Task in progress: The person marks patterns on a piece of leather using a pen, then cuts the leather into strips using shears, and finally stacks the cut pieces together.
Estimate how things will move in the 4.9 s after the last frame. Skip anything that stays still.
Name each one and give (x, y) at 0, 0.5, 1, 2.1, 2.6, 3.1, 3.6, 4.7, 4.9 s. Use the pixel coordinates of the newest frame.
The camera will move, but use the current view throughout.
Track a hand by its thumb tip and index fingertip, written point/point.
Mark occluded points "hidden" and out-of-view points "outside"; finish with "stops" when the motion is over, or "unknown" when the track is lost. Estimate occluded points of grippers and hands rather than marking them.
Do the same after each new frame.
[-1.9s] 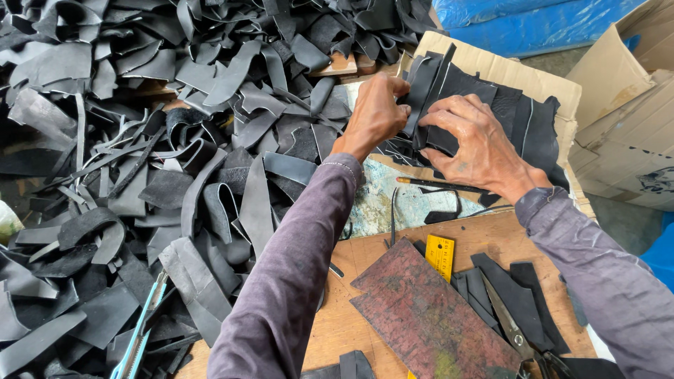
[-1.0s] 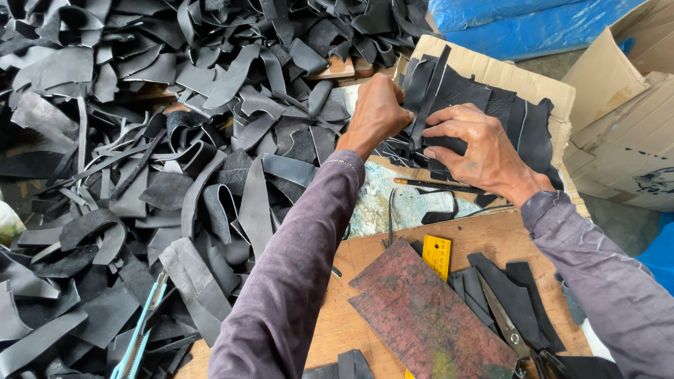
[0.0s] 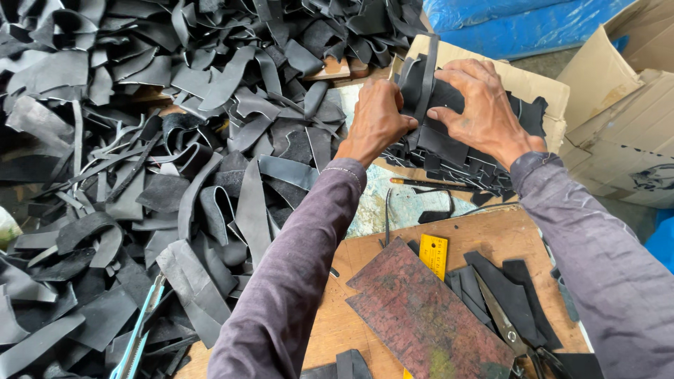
curved black leather piece: (413, 84) (414, 87) (414, 92) (419, 89) (422, 87) (418, 85) (391, 88) (410, 102) (413, 99)
narrow black leather strip: (425, 89) (426, 103) (423, 111) stops
left hand: (415, 123)/(396, 109) (413, 122)/(398, 110) (411, 118)/(401, 104) (411, 121)/(411, 92) (411, 121)/(411, 89) (405, 116)/(403, 102) (400, 74)/(405, 65) (387, 111)/(395, 99) (387, 109)/(396, 97)
right hand: (431, 116)/(439, 78) (429, 105)/(427, 87) (430, 99)/(416, 70) (443, 62)/(436, 56) (431, 62)/(438, 57) (432, 51)/(436, 46) (425, 43)/(424, 31) (424, 60)/(424, 44) (424, 60)/(425, 44)

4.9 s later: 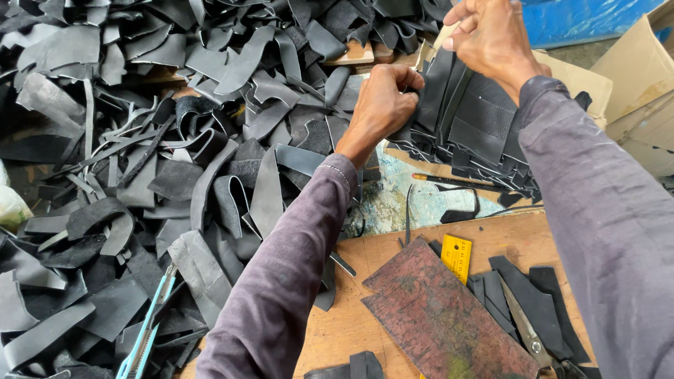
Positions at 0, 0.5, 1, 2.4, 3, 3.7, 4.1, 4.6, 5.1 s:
curved black leather piece: (435, 84) (437, 66) (431, 67) (443, 77) (443, 73) (443, 70) (440, 71) (441, 71) (430, 84)
narrow black leather strip: (454, 101) (454, 101) (454, 101) (463, 90) (461, 91) (459, 88) (461, 83) (457, 91) (452, 99)
left hand: (407, 93)/(417, 81) (439, 71)/(419, 62) (424, 67)/(416, 64) (437, 87)/(413, 76) (451, 91)/(411, 86) (452, 96)/(413, 82) (448, 100)/(412, 87) (449, 100)/(414, 83) (403, 69)/(411, 61)
right hand: (449, 41)/(451, 24) (462, 14)/(465, 0) (438, 68)/(447, 60) (471, 99)/(474, 75) (484, 59)/(497, 25) (479, 49)/(493, 20) (484, 46)/(499, 17) (455, 73)/(471, 58) (440, 97)/(456, 67)

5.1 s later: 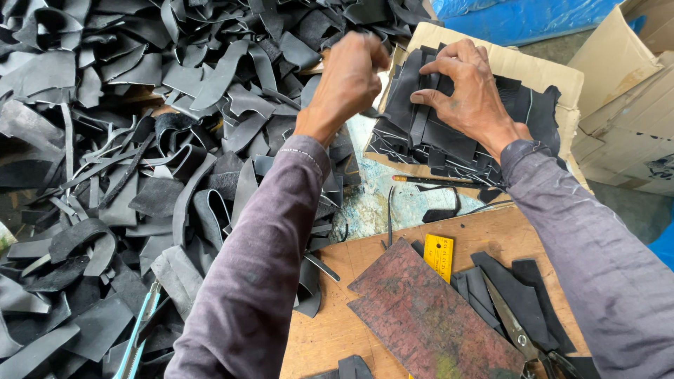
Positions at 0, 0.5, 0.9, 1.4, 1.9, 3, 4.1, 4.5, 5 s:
curved black leather piece: (403, 89) (414, 79) (416, 81) (417, 83) (418, 83) (419, 84) (419, 84) (408, 94) (400, 115)
narrow black leather strip: (424, 103) (429, 96) (430, 94) (431, 94) (430, 95) (429, 96) (426, 110) (424, 109) (415, 122)
left hand: (376, 76)/(384, 67) (407, 88)/(413, 61) (420, 83)/(422, 51) (420, 80)/(422, 54) (416, 77)/(420, 54) (415, 90)/(423, 53) (414, 104)/(419, 64) (406, 123)/(407, 86) (402, 139)/(401, 113)
right hand: (414, 101)/(428, 72) (418, 102)/(441, 81) (434, 105)/(440, 81) (433, 105)/(432, 78) (433, 103)/(433, 79) (434, 102)/(436, 75) (427, 105)/(432, 75) (424, 110)/(423, 86) (416, 126)/(418, 94)

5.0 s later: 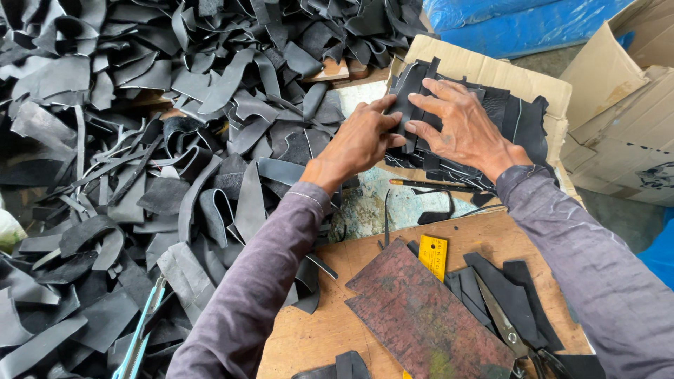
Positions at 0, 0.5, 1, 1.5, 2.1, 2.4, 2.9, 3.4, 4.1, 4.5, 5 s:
wide black leather piece: (316, 373) (316, 373) (316, 373) (316, 373) (316, 373) outside outside outside (527, 153) (511, 155) (518, 157)
black leather strip and tapered piece pair: (352, 366) (352, 366) (352, 366) (352, 366) outside outside outside outside (610, 245) (584, 234) (542, 166)
left hand: (400, 141)/(399, 117) (402, 142)/(400, 115) (401, 130)/(395, 113) outside outside outside outside outside (514, 115)/(516, 107) (494, 123)/(497, 97) (484, 129)/(489, 91)

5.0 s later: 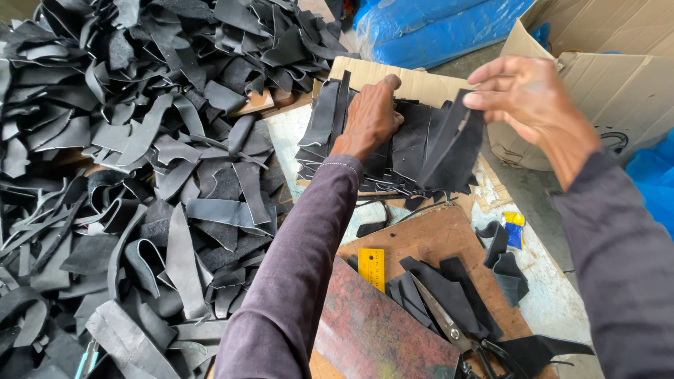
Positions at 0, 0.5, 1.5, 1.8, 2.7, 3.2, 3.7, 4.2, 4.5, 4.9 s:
black leather strip and tapered piece pair: (454, 144) (443, 141) (437, 140) (442, 141) (444, 143) (429, 143) stops
left hand: (399, 118)/(395, 83) (394, 108)/(394, 87) (411, 120)/(416, 102) (422, 158)/(426, 143) (407, 176)/(425, 147) (393, 142)/(395, 114) (393, 184)/(399, 140) (367, 185)/(380, 163) (357, 177)/(375, 165) (367, 177)/(375, 170)
right hand: (473, 100)/(475, 81) (446, 103)/(453, 86) (451, 109)/(457, 82) (460, 114)/(465, 85) (454, 186)/(442, 160) (451, 173)/(446, 142) (431, 160)/(432, 131) (402, 186)/(398, 118) (404, 190)/(398, 111) (400, 187)/(400, 118)

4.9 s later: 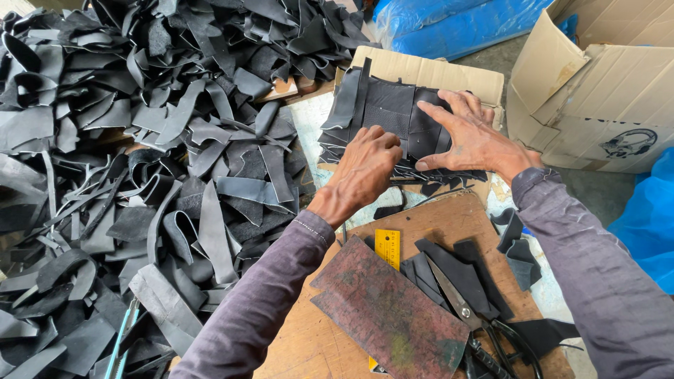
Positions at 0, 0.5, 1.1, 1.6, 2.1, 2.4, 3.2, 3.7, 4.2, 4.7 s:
left hand: (387, 162)/(394, 156) (316, 102)/(303, 106) (329, 126)/(329, 130) (321, 121)/(325, 114) (328, 126)/(331, 122) (334, 127)/(329, 115) (340, 134)/(339, 118) (349, 141)/(337, 116) (349, 136)/(332, 103) (352, 142)/(336, 108)
right hand: (419, 175)/(421, 109) (376, 122)/(375, 89) (359, 132)/(357, 90) (364, 129)/(357, 94) (360, 131)/(359, 93) (361, 124)/(353, 98) (354, 131)/(354, 100) (354, 144)/(352, 99) (419, 142)/(416, 93) (411, 172)/(407, 119)

